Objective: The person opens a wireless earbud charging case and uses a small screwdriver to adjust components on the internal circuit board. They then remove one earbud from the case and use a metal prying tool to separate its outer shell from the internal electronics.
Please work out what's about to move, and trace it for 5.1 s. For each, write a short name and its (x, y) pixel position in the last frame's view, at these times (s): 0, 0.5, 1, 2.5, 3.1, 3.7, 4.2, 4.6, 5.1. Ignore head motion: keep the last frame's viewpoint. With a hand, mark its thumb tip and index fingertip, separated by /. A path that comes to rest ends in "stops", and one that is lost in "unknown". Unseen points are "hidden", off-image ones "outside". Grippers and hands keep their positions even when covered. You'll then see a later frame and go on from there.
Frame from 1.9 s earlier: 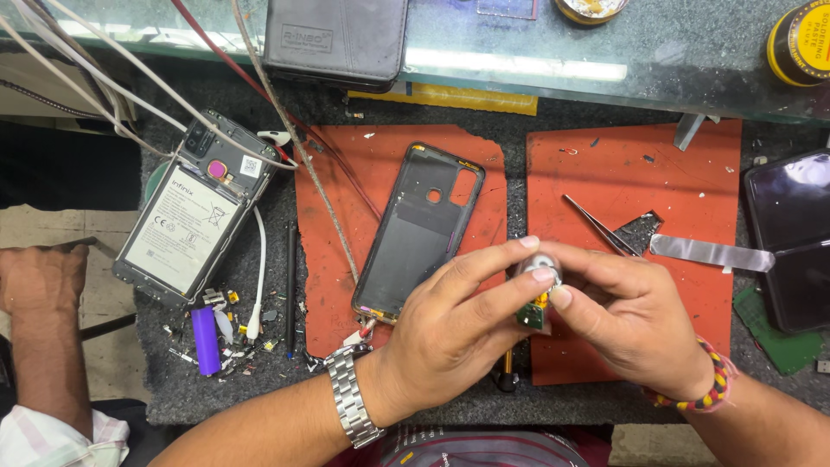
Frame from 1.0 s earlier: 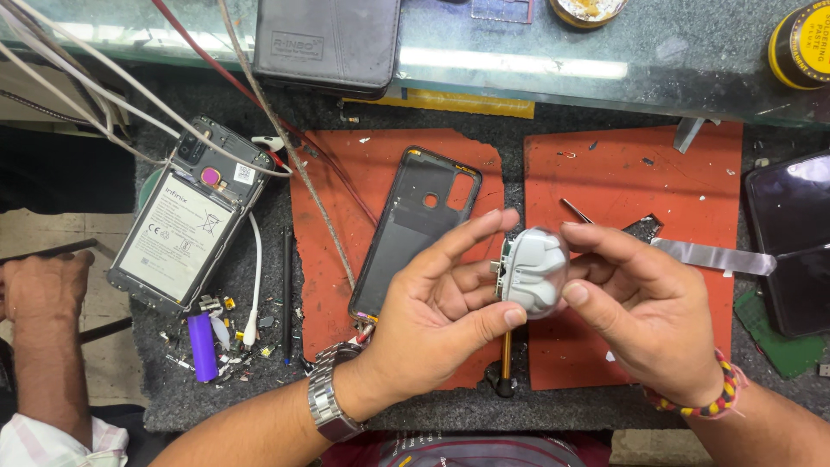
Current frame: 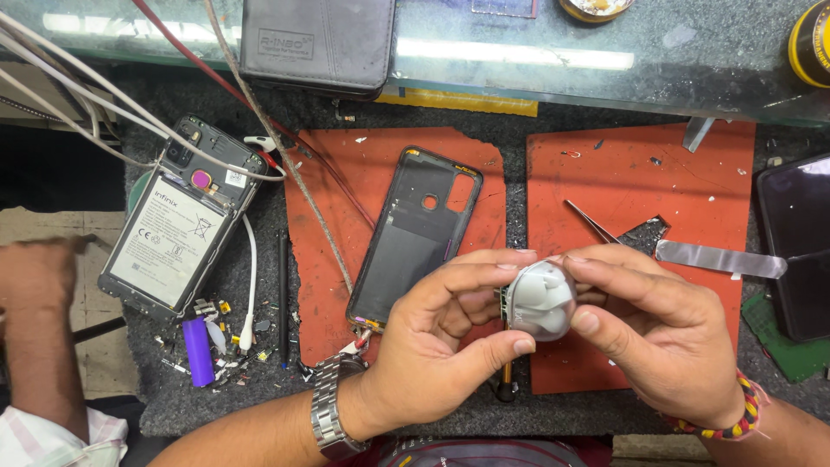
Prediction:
grey earbud charging case: (538, 301) (536, 349) (538, 378) (532, 439) (530, 456) (531, 451) (533, 459) outside (537, 461)
left hand: (516, 348)/(510, 278) (489, 357)/(509, 311) (494, 384)/(510, 339) (507, 459)/(507, 410) (504, 458)/(508, 432) outside/(504, 416) outside/(503, 428) outside/(504, 445) outside/(507, 426)
right hand: (583, 322)/(569, 272) (582, 363)/(571, 315) (583, 395)/(564, 337) (534, 447)/(558, 403) (536, 463)/(554, 431) (535, 461)/(544, 409) outside/(543, 417) outside/(545, 430) outside/(548, 418)

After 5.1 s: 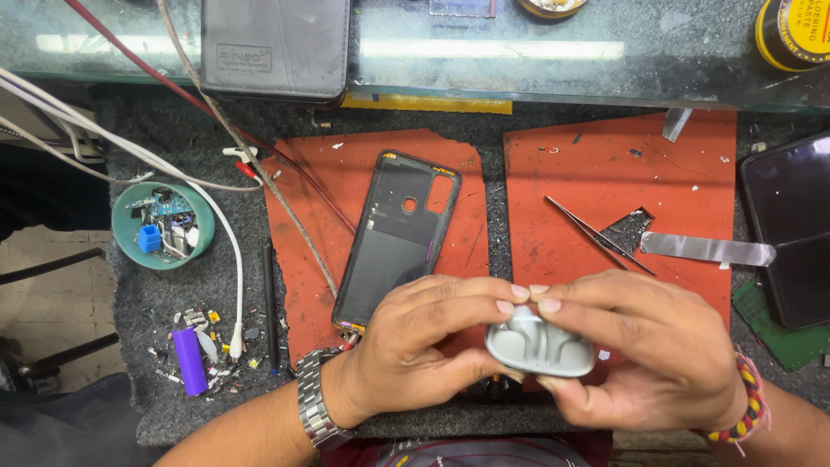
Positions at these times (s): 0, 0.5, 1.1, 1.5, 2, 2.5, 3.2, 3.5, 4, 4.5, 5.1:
grey earbud charging case: (539, 342) (515, 281) (532, 299) (537, 303) (533, 299) (479, 240) (475, 235) (472, 234) (487, 245) stops
gold screwdriver with black cap: (493, 378) (493, 378) (493, 378) (493, 378) (493, 378) (493, 378) (515, 375) (726, 336) (623, 306) (591, 286) (583, 282)
left hand: (510, 365)/(507, 307) (478, 289)/(505, 257) (509, 337)/(538, 287) (514, 351)/(534, 288) (513, 341)/(527, 284) (467, 267)/(486, 236) (463, 257)/(487, 223) (463, 257)/(485, 220) (484, 272)/(498, 220) (482, 267)/(492, 214) (480, 268)/(491, 213)
right hand: (546, 371)/(548, 299) (546, 340)/(543, 244) (565, 313)/(540, 248) (564, 313)/(538, 250) (567, 304)/(539, 252) (529, 333)/(504, 316) (535, 346)/(506, 325) (590, 309)/(618, 286) (544, 267)/(569, 267) (528, 257)/(549, 259) (528, 252)/(549, 256)

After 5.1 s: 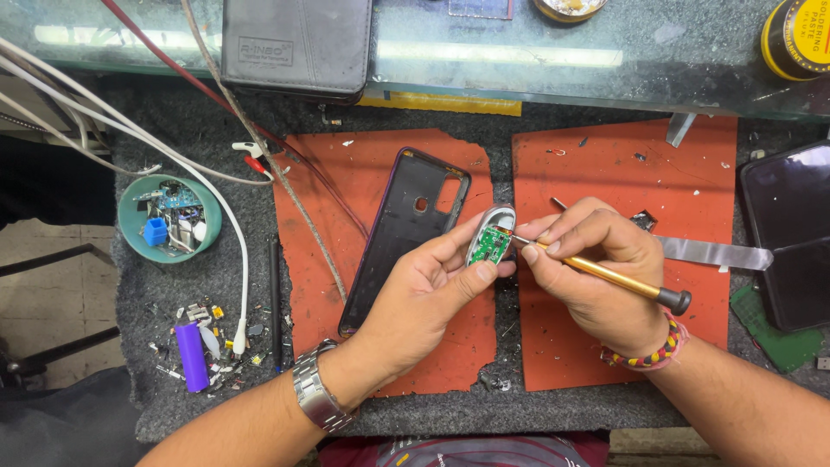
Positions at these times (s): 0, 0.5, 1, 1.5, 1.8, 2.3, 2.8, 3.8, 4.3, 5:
grey earbud charging case: (490, 241) (492, 241) (488, 238) (484, 231) (483, 231) (483, 230) (481, 232) (498, 249) (509, 261) (511, 265)
gold screwdriver with black cap: (602, 272) (602, 268) (598, 271) (587, 293) (583, 292) (582, 285) (582, 290) (623, 254) (604, 250) (595, 259)
left hand: (490, 267)/(498, 215) (491, 269)/(500, 217) (487, 264)/(498, 212) (478, 252)/(501, 224) (479, 251)/(503, 228) (479, 249)/(503, 224) (476, 251)/(503, 227) (471, 255)/(517, 259) (487, 272)/(532, 285) (490, 282)/(533, 265)
right hand: (534, 253)/(556, 257) (537, 251)/(558, 253) (537, 251)/(559, 254) (522, 274)/(544, 276) (520, 273)/(539, 273) (518, 267)/(537, 269) (519, 270)/(539, 272) (555, 226)/(545, 199) (529, 267)/(506, 251) (531, 271)/(502, 247)

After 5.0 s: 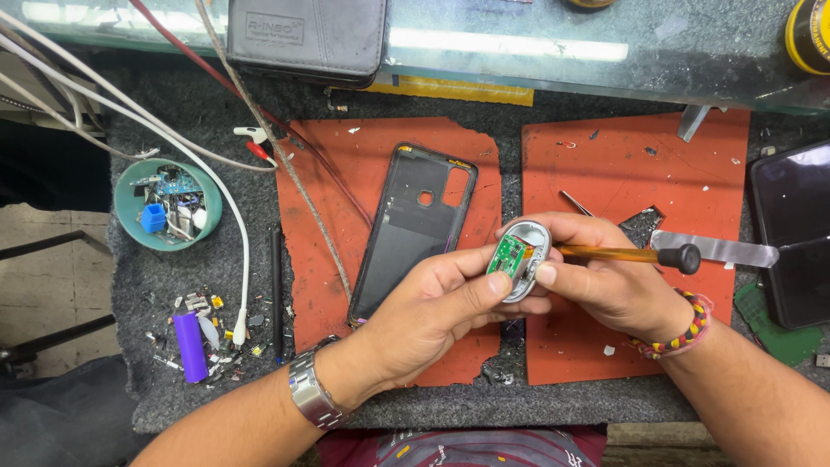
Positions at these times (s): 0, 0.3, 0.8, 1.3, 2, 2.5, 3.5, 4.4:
grey earbud charging case: (519, 259) (519, 259) (522, 262) (543, 302) (545, 317) (548, 331) (532, 286) (157, 315)
gold screwdriver with black cap: (610, 254) (635, 260) (653, 292) (658, 360) (643, 371) stops
left hand: (499, 277)/(542, 259) (507, 285)/(544, 250) (513, 309)/(509, 222) (518, 322)/(524, 268) (509, 342)/(538, 288) (515, 360)/(530, 305) (509, 316)/(509, 257) (198, 343)/(87, 322)
right hand: (539, 265)/(509, 240) (569, 260)/(523, 231) (552, 305)/(534, 226) (562, 311)/(570, 256) (551, 329)/(570, 276) (554, 354)/(573, 282) (658, 199)/(663, 145) outside/(297, 457)

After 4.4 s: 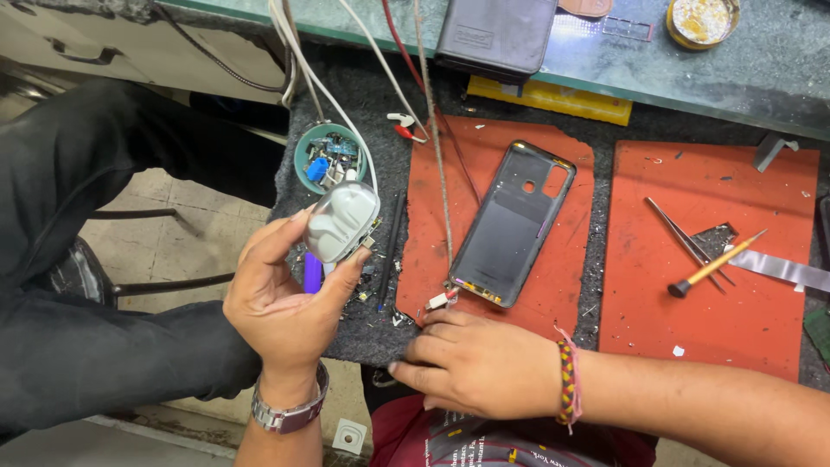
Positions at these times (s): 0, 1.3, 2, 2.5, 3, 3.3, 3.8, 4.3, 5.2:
grey earbud charging case: (342, 223) (447, 269) (470, 276) (474, 276) (473, 272) (472, 270) (474, 270) (480, 274) (431, 246)
red charging cable: (445, 130) (473, 169) (482, 176) (482, 179) (482, 180) (482, 181) (482, 181) (482, 182) (487, 186)
left hand: (359, 254)/(304, 214) (458, 301)/(414, 264) (479, 307)/(437, 272) (479, 306)/(438, 269) (479, 305)/(440, 268) (479, 303)/(443, 265) (478, 304)/(442, 263) (480, 307)/(449, 266) (435, 276)/(412, 241)
right hand: (432, 400)/(402, 376) (522, 302)/(519, 288) (518, 307)/(509, 301) (518, 306)/(506, 303) (516, 304)/(504, 301) (516, 303)/(506, 302) (516, 301)/(506, 300) (512, 304)/(503, 301) (548, 281)/(537, 273)

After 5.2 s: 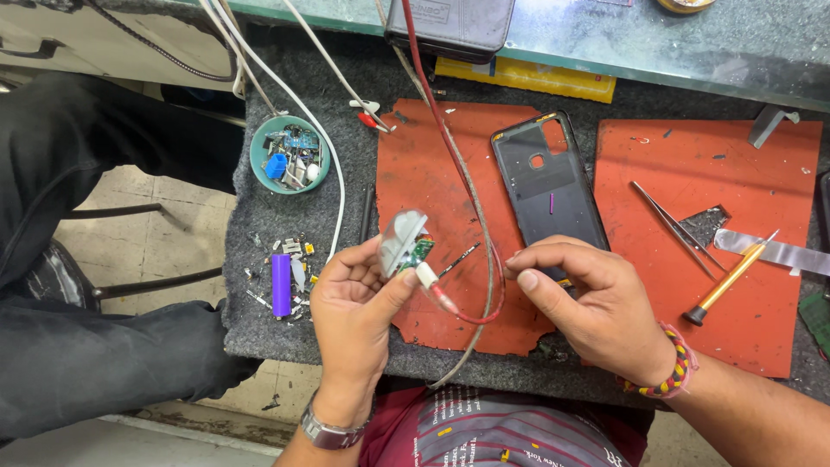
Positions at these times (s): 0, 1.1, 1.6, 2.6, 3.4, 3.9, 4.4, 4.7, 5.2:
grey earbud charging case: (405, 244) (486, 311) (490, 314) (491, 318) (474, 294) (474, 294) (473, 294) (476, 293) (478, 288)
left hand: (410, 277)/(385, 240) (476, 329)/(449, 302) (481, 335)/(456, 310) (481, 339)/(458, 314) (473, 314)/(436, 288) (473, 313)/(436, 286) (471, 317)/(434, 284) (474, 318)/(438, 283) (482, 315)/(444, 280)
right hand: (528, 278)/(517, 269) (515, 331)/(499, 279) (519, 336)/(505, 287) (519, 339)/(507, 294) (501, 328)/(497, 248) (500, 326)/(494, 249) (499, 326)/(488, 250) (502, 330)/(489, 247) (508, 324)/(500, 243)

